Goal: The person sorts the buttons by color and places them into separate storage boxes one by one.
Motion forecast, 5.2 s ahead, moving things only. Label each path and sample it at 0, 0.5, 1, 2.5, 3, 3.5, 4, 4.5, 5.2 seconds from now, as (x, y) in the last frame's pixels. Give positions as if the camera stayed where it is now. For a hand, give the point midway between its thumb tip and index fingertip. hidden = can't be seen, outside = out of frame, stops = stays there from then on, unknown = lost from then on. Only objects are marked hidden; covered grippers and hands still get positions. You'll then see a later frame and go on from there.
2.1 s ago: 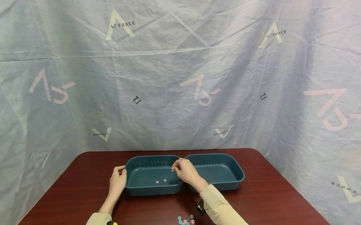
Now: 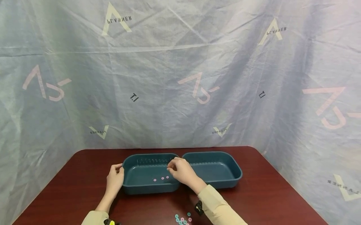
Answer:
small pink button: (190, 219) (190, 219) (190, 219) (190, 220) (190, 220) (190, 217) (188, 211) (187, 189) (180, 177)
right hand: (168, 170) (171, 179) (179, 194) (189, 220) (191, 222) (190, 217) (188, 212) (187, 190) (180, 177)

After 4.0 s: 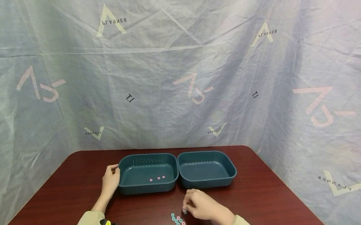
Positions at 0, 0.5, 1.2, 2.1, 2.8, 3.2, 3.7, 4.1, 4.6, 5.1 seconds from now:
small pink button: (184, 209) (182, 188) (176, 176) (170, 170) (168, 172) (166, 172) (165, 172) (165, 174) (164, 174) (163, 181)
right hand: (184, 210) (182, 188) (175, 176) (171, 171) (167, 172) (166, 172) (165, 172) stops

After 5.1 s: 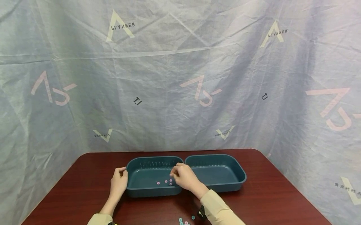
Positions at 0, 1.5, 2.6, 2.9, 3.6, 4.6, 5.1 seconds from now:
small pink button: (186, 223) (186, 223) (185, 223) (186, 222) (187, 217) (187, 197) (185, 188)
right hand: (171, 176) (182, 215) (184, 224) (185, 221) (189, 216) (188, 197) (185, 188)

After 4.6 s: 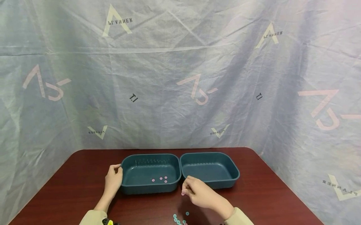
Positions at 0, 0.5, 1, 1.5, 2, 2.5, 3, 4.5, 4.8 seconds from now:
small pink button: (183, 194) (180, 185) (179, 179) (177, 173) (175, 171) (171, 168) stops
right hand: (183, 194) (181, 185) (180, 178) (178, 173) (176, 171) (173, 167) (170, 167) stops

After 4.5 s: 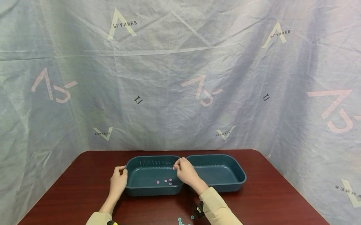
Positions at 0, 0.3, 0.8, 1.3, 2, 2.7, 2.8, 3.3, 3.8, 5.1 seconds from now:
small pink button: (174, 168) (174, 168) (173, 167) (176, 179) stops
right hand: (175, 168) (175, 167) (174, 166) (175, 166) (174, 166) (177, 175) (177, 176) (175, 187) (176, 197) (185, 219)

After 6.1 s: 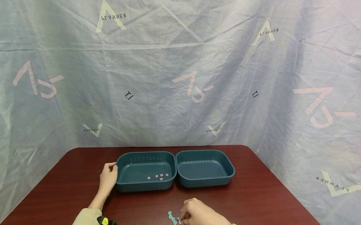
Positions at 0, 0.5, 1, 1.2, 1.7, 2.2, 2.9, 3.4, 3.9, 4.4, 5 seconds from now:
small pink button: (180, 223) (180, 222) (180, 222) (181, 222) (183, 221) (182, 211) (179, 192) (175, 180) (171, 175) (168, 172) (165, 170)
right hand: (181, 223) (180, 223) (181, 222) (182, 221) (184, 220) (183, 210) (180, 192) (176, 181) (172, 175) (169, 172) (166, 170)

